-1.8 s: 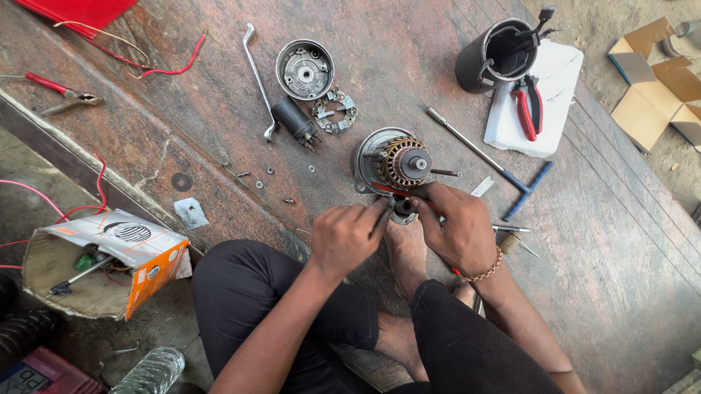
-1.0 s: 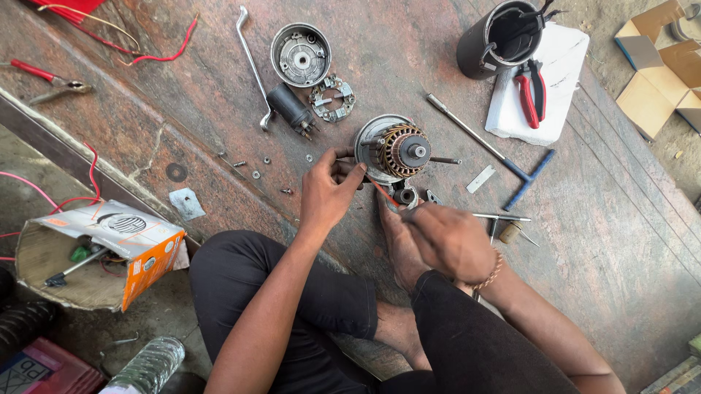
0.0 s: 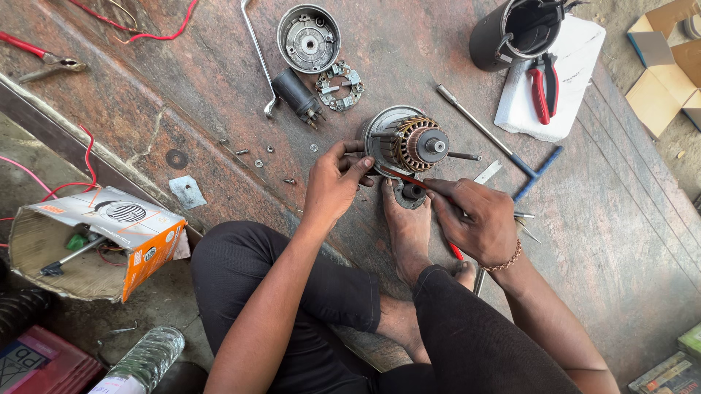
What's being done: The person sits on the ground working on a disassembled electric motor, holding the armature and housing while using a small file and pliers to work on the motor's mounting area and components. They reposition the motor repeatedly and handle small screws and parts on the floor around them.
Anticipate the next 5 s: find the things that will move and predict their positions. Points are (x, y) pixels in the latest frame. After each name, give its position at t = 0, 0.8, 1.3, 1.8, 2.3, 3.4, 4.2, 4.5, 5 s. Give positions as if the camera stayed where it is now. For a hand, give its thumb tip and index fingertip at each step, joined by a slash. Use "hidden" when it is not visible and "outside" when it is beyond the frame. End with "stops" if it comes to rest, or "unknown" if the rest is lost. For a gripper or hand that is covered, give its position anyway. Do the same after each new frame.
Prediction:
right hand: (432, 200)/(428, 182) (434, 197)/(430, 183) (437, 196)/(432, 182) (439, 192)/(434, 180) (439, 191)/(436, 177) (441, 191)/(436, 177) (429, 201)/(420, 181) (410, 196)/(408, 180) (426, 189)/(419, 177)

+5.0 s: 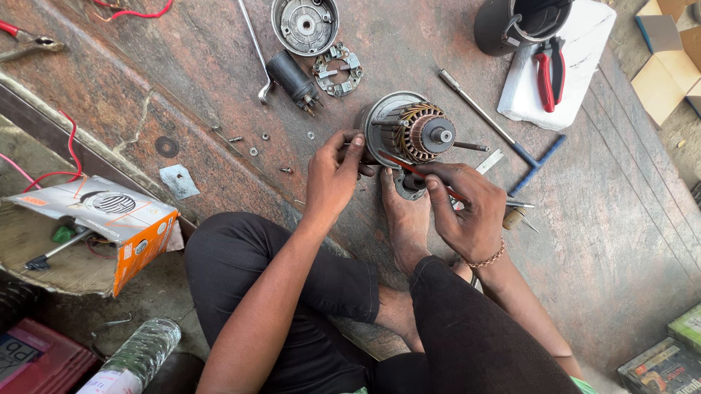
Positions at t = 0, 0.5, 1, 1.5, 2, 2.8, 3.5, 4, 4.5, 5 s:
thin red file blade: (412, 167) (405, 168) (405, 168) (405, 168) (406, 168) (414, 169) (386, 179) (407, 173) (405, 170) (395, 170)
right hand: (429, 179)/(422, 167) (417, 185)/(412, 164) (420, 185)/(414, 168) (424, 186)/(422, 166) (425, 184)/(423, 168) (432, 179)/(432, 166) (403, 222)/(390, 196) (426, 190)/(422, 175) (423, 188)/(419, 172) (410, 192)/(407, 177)

